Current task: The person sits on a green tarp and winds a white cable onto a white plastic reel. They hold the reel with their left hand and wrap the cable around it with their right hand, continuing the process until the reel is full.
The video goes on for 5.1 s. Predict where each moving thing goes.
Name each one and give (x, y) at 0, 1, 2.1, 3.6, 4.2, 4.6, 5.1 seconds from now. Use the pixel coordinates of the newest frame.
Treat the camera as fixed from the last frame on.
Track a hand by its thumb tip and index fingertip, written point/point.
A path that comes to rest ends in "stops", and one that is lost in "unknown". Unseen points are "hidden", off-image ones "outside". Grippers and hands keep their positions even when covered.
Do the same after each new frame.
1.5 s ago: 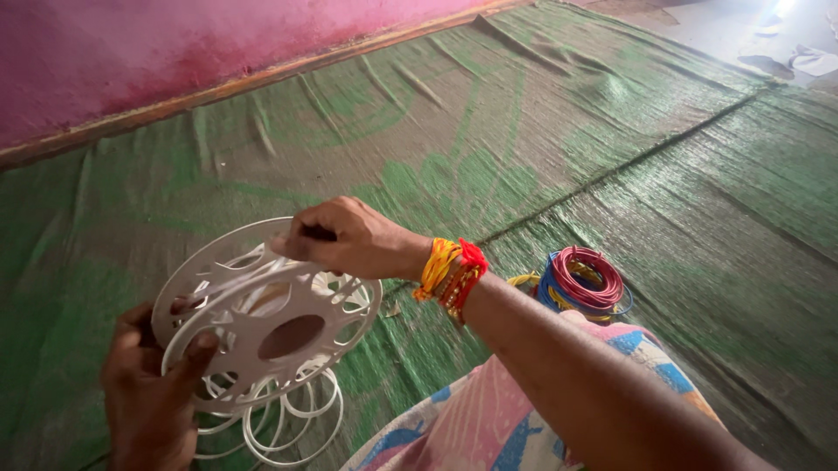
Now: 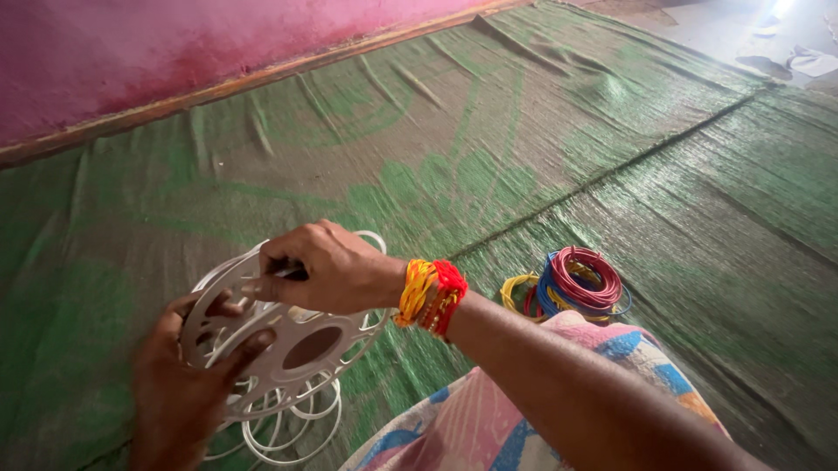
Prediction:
white plastic reel: (285, 330) (267, 313) (286, 333) (280, 322) (280, 315) (281, 322) (276, 331)
left hand: (265, 336)/(232, 306) (213, 338)/(184, 308) (271, 340)/(228, 299) (223, 349)/(203, 313) (233, 343)/(200, 308) (285, 299)/(250, 266) (277, 311)/(269, 292)
right hand: (250, 294)/(283, 288) (282, 241)/(306, 264) (253, 298)/(282, 290) (278, 249)/(302, 267) (265, 252)/(288, 264) (264, 266)/(284, 273) (270, 280)/(283, 280)

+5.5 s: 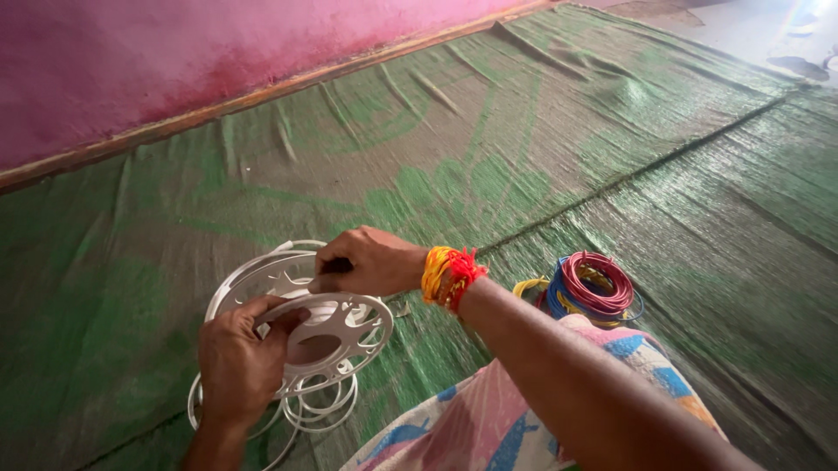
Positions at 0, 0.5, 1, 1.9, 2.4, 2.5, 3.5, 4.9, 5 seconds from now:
white plastic reel: (299, 327) (291, 326) (286, 329) (279, 336) (277, 337) (279, 336) (288, 339) (284, 334) (284, 333)
white cable: (309, 400) (318, 389) (322, 382) (353, 335) (349, 345) (349, 347) (339, 383) (330, 383) (330, 384)
left hand: (298, 314)/(301, 303) (275, 320)/(272, 314) (272, 315)/(261, 317) (254, 329)/(242, 332) (245, 329)/(242, 327) (245, 332)/(252, 322) (263, 330)/(268, 323) (271, 327)/(252, 326) (272, 327)/(257, 317)
right hand: (316, 290)/(327, 284) (353, 271)/(356, 259) (374, 221)/(376, 218) (420, 167)/(409, 162) (435, 230)/(403, 202) (437, 241)/(408, 218) (311, 302)/(305, 303) (337, 274)/(342, 283) (336, 273)/(341, 282)

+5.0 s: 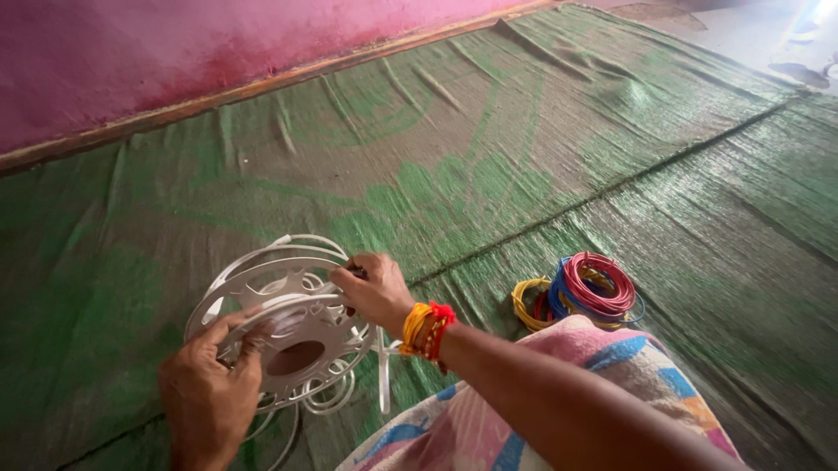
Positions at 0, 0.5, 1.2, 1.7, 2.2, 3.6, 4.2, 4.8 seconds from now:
white plastic reel: (281, 334) (283, 332) (282, 340) (277, 328) (276, 324) (285, 324) (278, 328) (265, 321)
white cable: (327, 385) (326, 383) (329, 379) (315, 376) (313, 377) (309, 388) (311, 387) (304, 389)
left hand: (269, 327)/(255, 317) (322, 314)/(254, 233) (306, 328)/(260, 285) (268, 348)/(225, 307) (249, 353)/(208, 320) (262, 347)/(222, 309) (280, 344)/(223, 302) (239, 346)/(192, 312)
right hand: (335, 273)/(340, 283) (326, 270)/(340, 277) (325, 285)/(339, 290) (330, 270)/(345, 274) (318, 264)/(341, 281) (307, 262)/(320, 273) (279, 284)/(302, 290) (307, 259)/(334, 278)

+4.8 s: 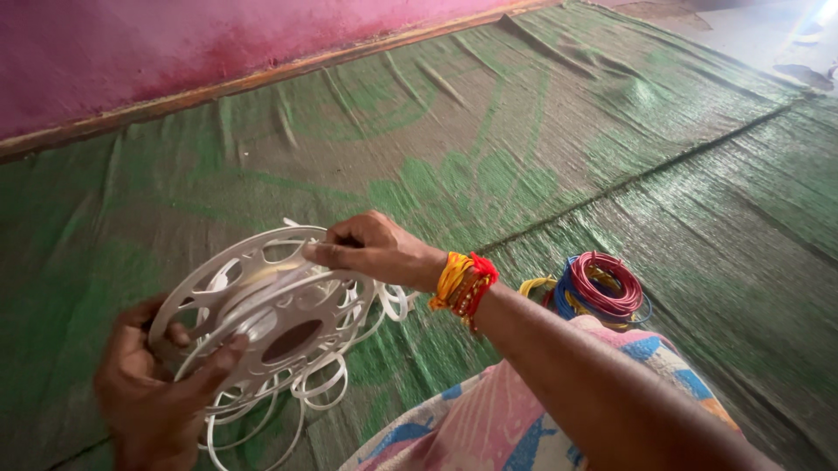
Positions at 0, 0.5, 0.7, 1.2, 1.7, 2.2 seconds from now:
white plastic reel: (264, 318) (263, 316) (259, 314) (263, 309) (271, 328) (279, 331)
left hand: (236, 344)/(188, 307) (225, 342)/(176, 308) (218, 340)/(168, 306) (212, 339)/(171, 303) (264, 334)/(205, 296) (271, 333)/(232, 285)
right hand: (310, 254)/(337, 274) (316, 241)/(331, 264) (322, 241)/(330, 264) (314, 230)/(326, 249) (281, 272)/(302, 284) (296, 274)/(315, 288)

